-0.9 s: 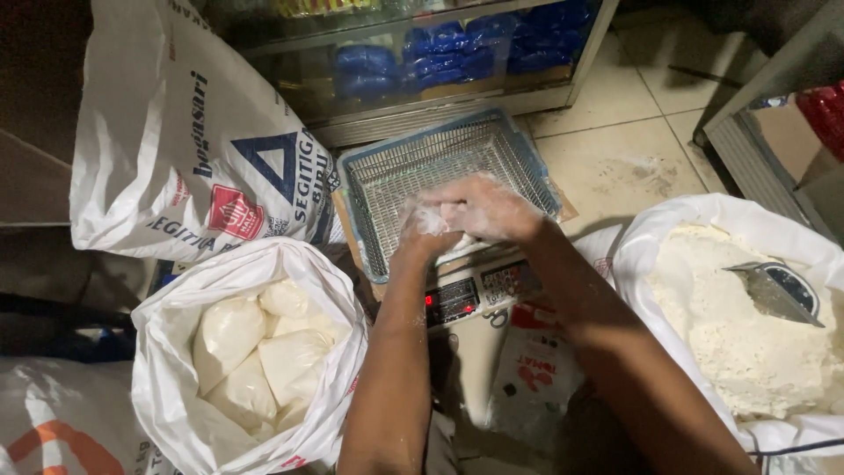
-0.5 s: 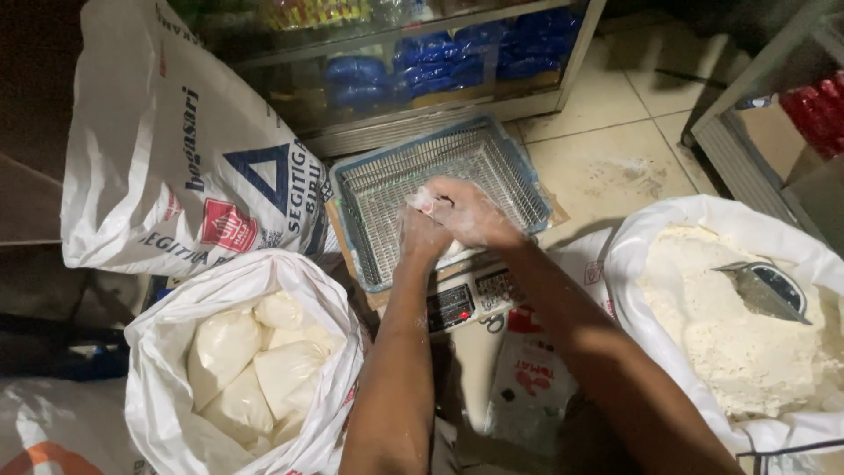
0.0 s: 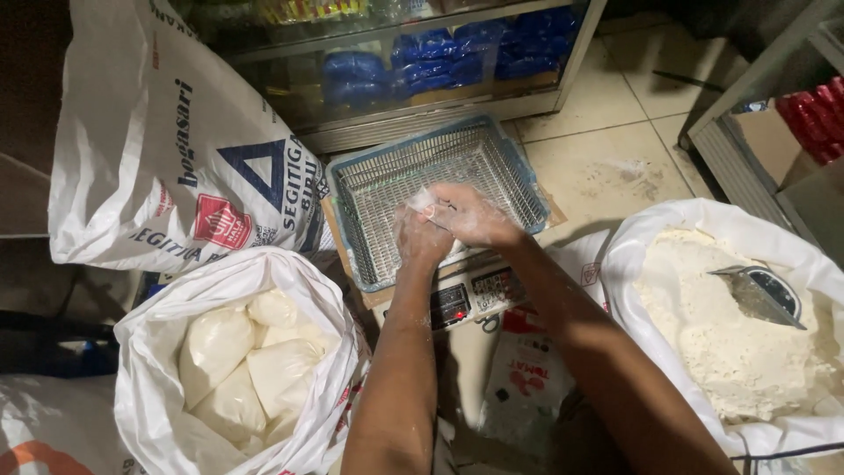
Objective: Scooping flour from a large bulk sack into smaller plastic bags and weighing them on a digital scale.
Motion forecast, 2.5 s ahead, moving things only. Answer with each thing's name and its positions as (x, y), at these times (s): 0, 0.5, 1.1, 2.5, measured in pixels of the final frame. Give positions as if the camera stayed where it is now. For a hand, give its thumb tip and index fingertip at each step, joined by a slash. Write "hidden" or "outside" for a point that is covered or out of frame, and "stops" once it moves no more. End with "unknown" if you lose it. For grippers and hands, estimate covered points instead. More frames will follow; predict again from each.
left hand: (441, 206)/(445, 212) (448, 204)/(439, 211) (451, 210)/(441, 209) (439, 197)/(433, 186)
right hand: (423, 207)/(418, 209) (423, 205)/(415, 206) (433, 177)/(427, 177) (427, 215)/(417, 204)

